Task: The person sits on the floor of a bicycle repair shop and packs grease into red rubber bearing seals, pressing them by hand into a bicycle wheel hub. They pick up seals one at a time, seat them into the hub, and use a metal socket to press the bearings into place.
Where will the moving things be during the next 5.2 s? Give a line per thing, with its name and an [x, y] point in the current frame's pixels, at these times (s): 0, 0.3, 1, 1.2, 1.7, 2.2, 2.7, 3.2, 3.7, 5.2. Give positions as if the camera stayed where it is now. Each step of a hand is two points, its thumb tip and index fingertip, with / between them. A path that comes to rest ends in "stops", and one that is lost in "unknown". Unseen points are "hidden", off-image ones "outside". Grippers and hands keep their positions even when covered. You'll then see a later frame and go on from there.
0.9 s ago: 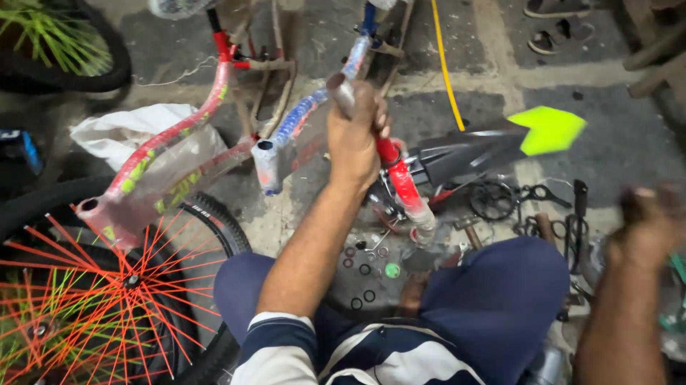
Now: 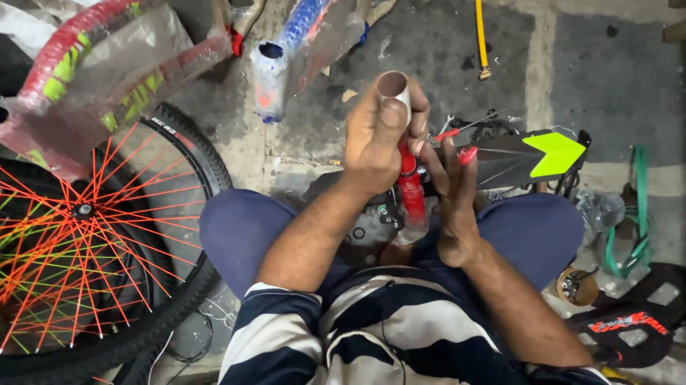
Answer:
red bicycle fork with black and neon mudguard: [407, 160] [408, 163] [408, 167] [407, 167] [409, 167] [414, 161] [418, 160] [432, 160] [433, 149] [419, 174]
left hand: [393, 107]/[418, 108] [394, 108]/[420, 112] [393, 117]/[424, 119] [389, 118]/[422, 119] [393, 119]/[422, 119] [410, 114]/[416, 108] [424, 111]/[412, 101] [444, 122]/[444, 107] [446, 115]/[440, 103] [443, 113]/[432, 116]
right hand: [445, 241]/[476, 158] [404, 252]/[454, 167] [448, 185]/[439, 156] [444, 181]/[424, 155] [429, 192]/[445, 129] [426, 218]/[460, 130] [434, 236]/[455, 141] [415, 221]/[463, 148] [420, 229]/[459, 146] [436, 186]/[434, 153]

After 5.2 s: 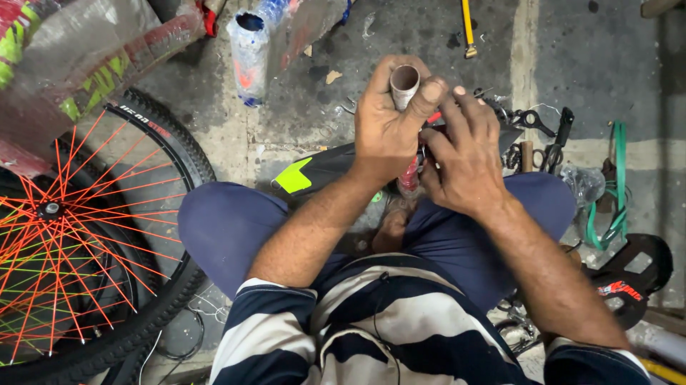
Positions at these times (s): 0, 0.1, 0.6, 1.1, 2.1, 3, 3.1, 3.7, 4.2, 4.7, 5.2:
red bicycle fork with black and neon mudguard: [412, 152] [412, 152] [418, 137] [418, 133] [409, 126] [408, 122] [408, 121] [414, 121] [414, 121] [411, 120] [418, 129]
left hand: [436, 85]/[424, 90] [436, 86]/[424, 88] [427, 84]/[422, 74] [426, 77]/[418, 66] [413, 65]/[401, 63] [414, 59]/[397, 56] [414, 60]/[397, 55] [420, 73]/[407, 59] [422, 74]/[411, 67] [421, 69]/[407, 61] [437, 76]/[424, 56]
right hand: [427, 166]/[424, 131] [430, 166]/[429, 131] [432, 180]/[469, 125] [435, 158]/[440, 113] [414, 170]/[445, 122] [389, 178]/[414, 133] [390, 177]/[413, 134] [413, 145]/[463, 69] [405, 167]/[464, 115] [395, 175]/[428, 121] [401, 159]/[451, 96]

